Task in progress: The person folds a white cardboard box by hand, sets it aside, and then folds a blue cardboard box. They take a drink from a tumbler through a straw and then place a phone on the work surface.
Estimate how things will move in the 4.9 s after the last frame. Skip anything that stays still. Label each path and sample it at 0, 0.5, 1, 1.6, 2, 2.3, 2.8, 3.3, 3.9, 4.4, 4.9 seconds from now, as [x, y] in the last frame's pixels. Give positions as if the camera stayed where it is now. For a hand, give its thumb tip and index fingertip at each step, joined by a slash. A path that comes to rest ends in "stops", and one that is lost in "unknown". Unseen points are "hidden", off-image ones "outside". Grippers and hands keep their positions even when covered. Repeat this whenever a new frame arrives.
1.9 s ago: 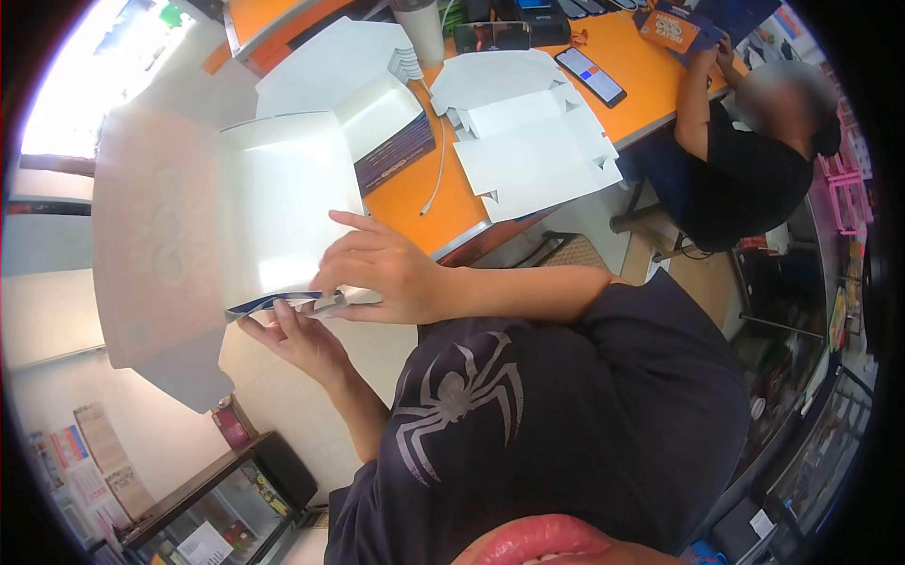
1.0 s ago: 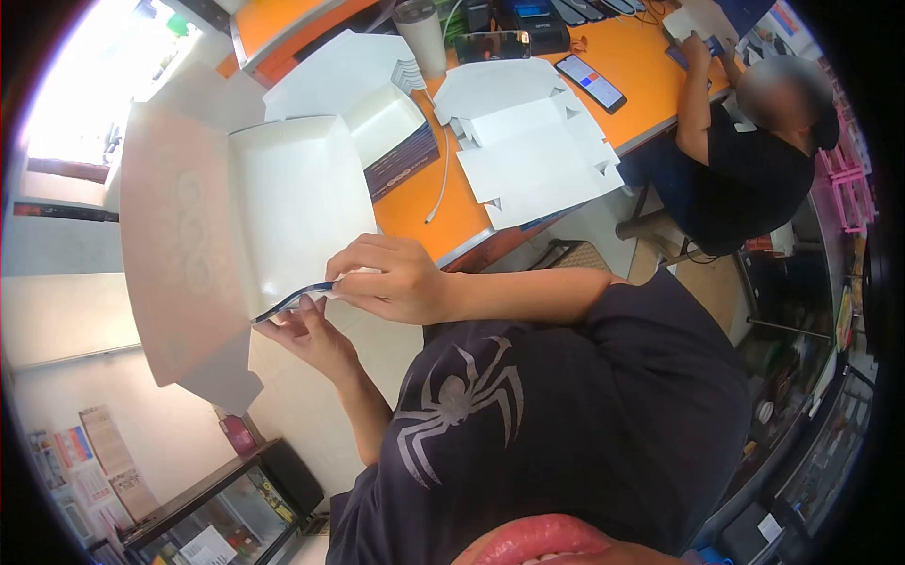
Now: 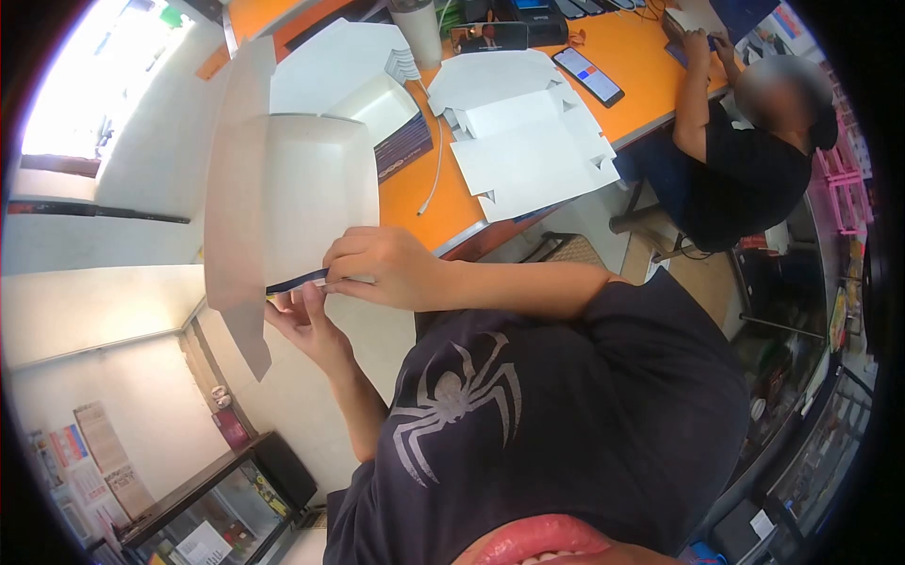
folded cardboard takeout box, white inside: [290, 205] [286, 210] [348, 246] [377, 239] [364, 220] [322, 86] [328, 77] [329, 87] stops
left hand: [303, 282]/[266, 272] [321, 279]/[265, 275] [315, 330]/[286, 287] [387, 371]/[313, 263] [359, 323]/[293, 244] [307, 186]/[257, 127] [315, 150]/[292, 128] [338, 159]/[286, 136] [326, 148]/[290, 134] [322, 146]/[288, 132] [331, 146]/[284, 129]
right hand: [337, 287]/[344, 281] [339, 292]/[345, 282] [396, 190]/[386, 183] [441, 190]/[425, 199] [435, 177]/[422, 173] [384, 36]/[379, 31] [374, 42]/[376, 36] [370, 60]/[383, 65] [370, 70]/[383, 67] [365, 77]/[378, 77] [372, 60]/[389, 69]

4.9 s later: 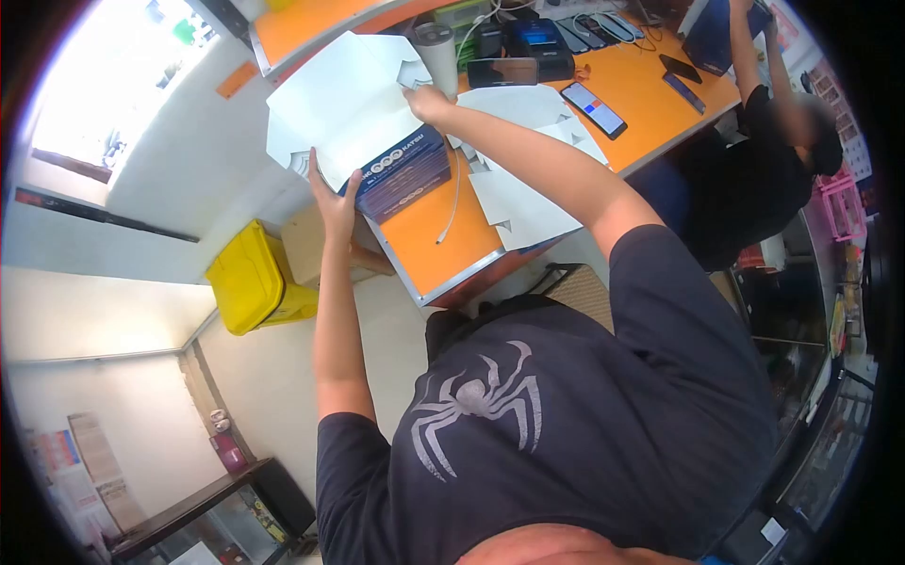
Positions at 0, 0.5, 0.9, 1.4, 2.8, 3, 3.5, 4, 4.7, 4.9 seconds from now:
folded cardboard takeout box, white inside: [359, 116] [359, 114] [363, 105] [374, 99] [377, 100] [372, 107] [369, 115] [370, 122] stops
left hand: [362, 170]/[314, 151] [376, 166]/[313, 146] [436, 135]/[422, 111] [441, 138]/[434, 117] [413, 111]/[410, 104] [413, 124]/[416, 121] [334, 161]/[325, 159] stops
right hand: [400, 90]/[414, 100] [407, 91]/[404, 105] [415, 114]/[418, 105] [451, 143]/[445, 134] [416, 105]/[440, 81] [419, 112]/[425, 101] [429, 105]/[429, 105] [423, 108]/[422, 106] stops

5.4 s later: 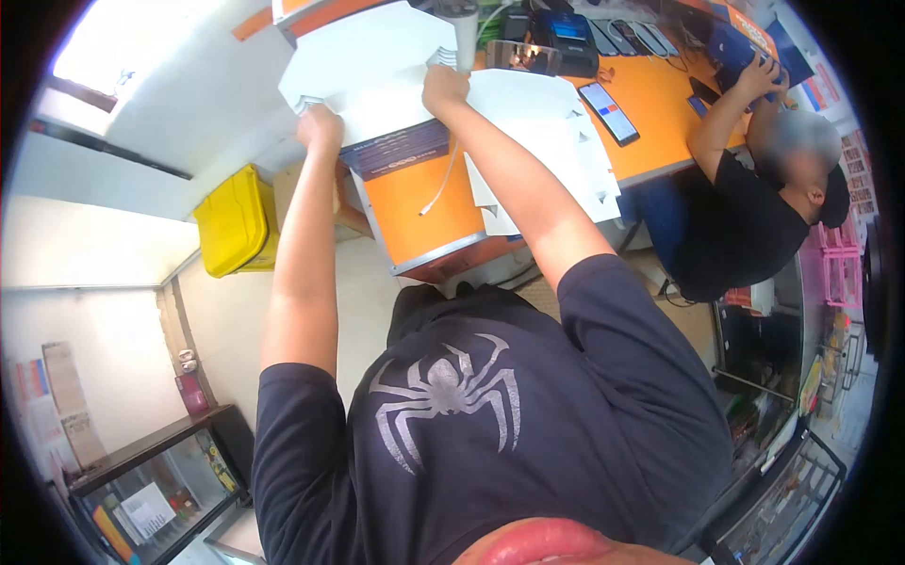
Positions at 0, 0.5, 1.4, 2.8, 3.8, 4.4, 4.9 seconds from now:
blue and orange cardboard box blank, white inside: [544, 141] [544, 141] [544, 141] [544, 141] [535, 153] [532, 166] [583, 141]
left hand: [329, 116]/[323, 119] [332, 110]/[327, 117] [367, 127]/[332, 108] [337, 117]/[330, 131] [485, 201]/[475, 190] [474, 194]/[468, 187] [484, 201]/[480, 184]
right hand: [434, 82]/[431, 83] [433, 83]/[431, 85] [536, 128]/[543, 121] [335, 150]/[336, 143] [601, 186]/[617, 174] [591, 213]/[595, 214] [681, 208]/[676, 199]

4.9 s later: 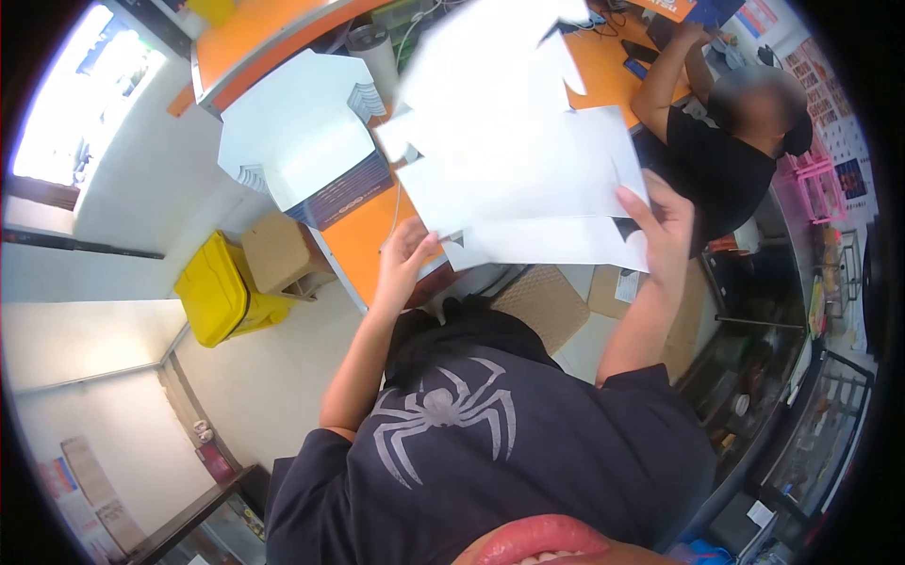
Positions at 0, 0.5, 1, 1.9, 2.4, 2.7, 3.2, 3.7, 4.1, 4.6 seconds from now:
blue and orange cardboard box blank, white inside: [509, 148] [226, 285] [223, 359] [219, 350] [213, 344] [206, 346] [226, 325] [218, 321] [278, 314] [283, 330]
left hand: [428, 232]/[421, 214] [244, 384]/[229, 349] [222, 399]/[223, 370] [240, 368]/[220, 351] [216, 387]/[209, 358] [218, 388]/[212, 354] [217, 381]/[215, 341] [252, 373]/[230, 354] [300, 382]/[290, 365] [296, 385]/[290, 364]
right hand: [621, 194]/[615, 184] [298, 399]/[250, 396] [289, 414]/[257, 417] [303, 368]/[267, 365] [313, 375]/[286, 375] [304, 366]/[285, 366] [281, 361]/[264, 363] [282, 371]/[256, 342] [273, 331]/[250, 303] [277, 329]/[270, 314]

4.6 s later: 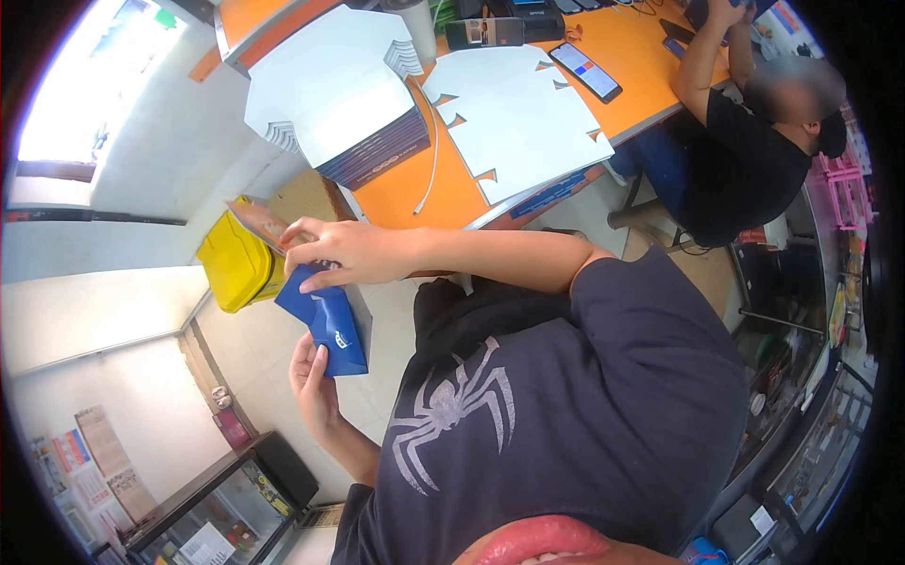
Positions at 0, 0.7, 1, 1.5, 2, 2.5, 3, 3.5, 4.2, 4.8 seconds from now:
blue and orange cardboard box blank, white inside: [311, 290] [320, 288] [312, 284] [324, 303] [282, 294] [291, 293] [295, 297] [295, 298] [301, 294] [306, 274]
left hand: [322, 349]/[317, 326] [331, 343]/[326, 324] [329, 341]/[324, 323] [325, 340]/[322, 319] [278, 337]/[267, 314] [269, 330]/[275, 307] [294, 317]/[283, 300] [288, 317]/[284, 295] [276, 323]/[281, 290] [279, 320]/[285, 287]
right hand: [305, 287]/[298, 271] [330, 311]/[314, 295] [320, 309]/[310, 292] [331, 321]/[319, 306] [318, 344]/[274, 323] [330, 334]/[296, 316] [328, 328]/[302, 307] [329, 325]/[301, 300] [327, 316]/[294, 287] [332, 299]/[309, 267]

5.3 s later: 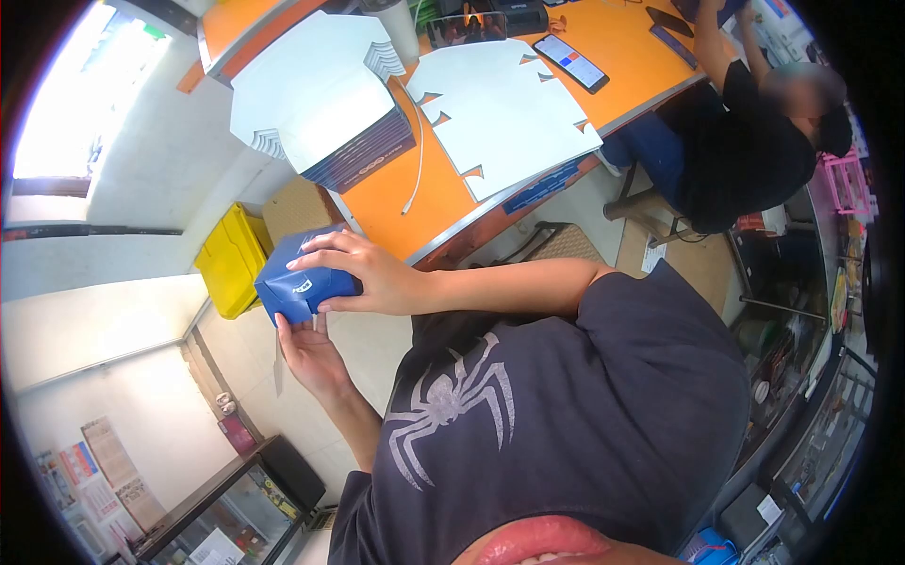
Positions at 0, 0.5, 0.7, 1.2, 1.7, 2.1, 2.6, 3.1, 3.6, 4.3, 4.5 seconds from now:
blue and orange cardboard box blank, white inside: [300, 280] [298, 289] [293, 289] [292, 294] [297, 289] [291, 268] [251, 267] [322, 266] [355, 228] [284, 241] [239, 267]
left hand: [273, 321]/[283, 292] [284, 315]/[283, 291] [304, 311]/[282, 291] [310, 311]/[282, 294] [310, 307]/[287, 288] [297, 317]/[283, 294] [225, 356]/[224, 331] [285, 369]/[280, 322] [299, 352]/[334, 274] [257, 346]/[221, 316] [242, 341]/[213, 323]
right hand: [326, 307]/[298, 268] [321, 301]/[300, 265] [319, 300]/[295, 265] [318, 312]/[292, 266] [328, 313]/[289, 269] [319, 295]/[292, 263] [342, 286]/[340, 264] [335, 269]/[323, 234] [325, 304]/[310, 261] [323, 277]/[317, 272] [325, 269]/[310, 287]

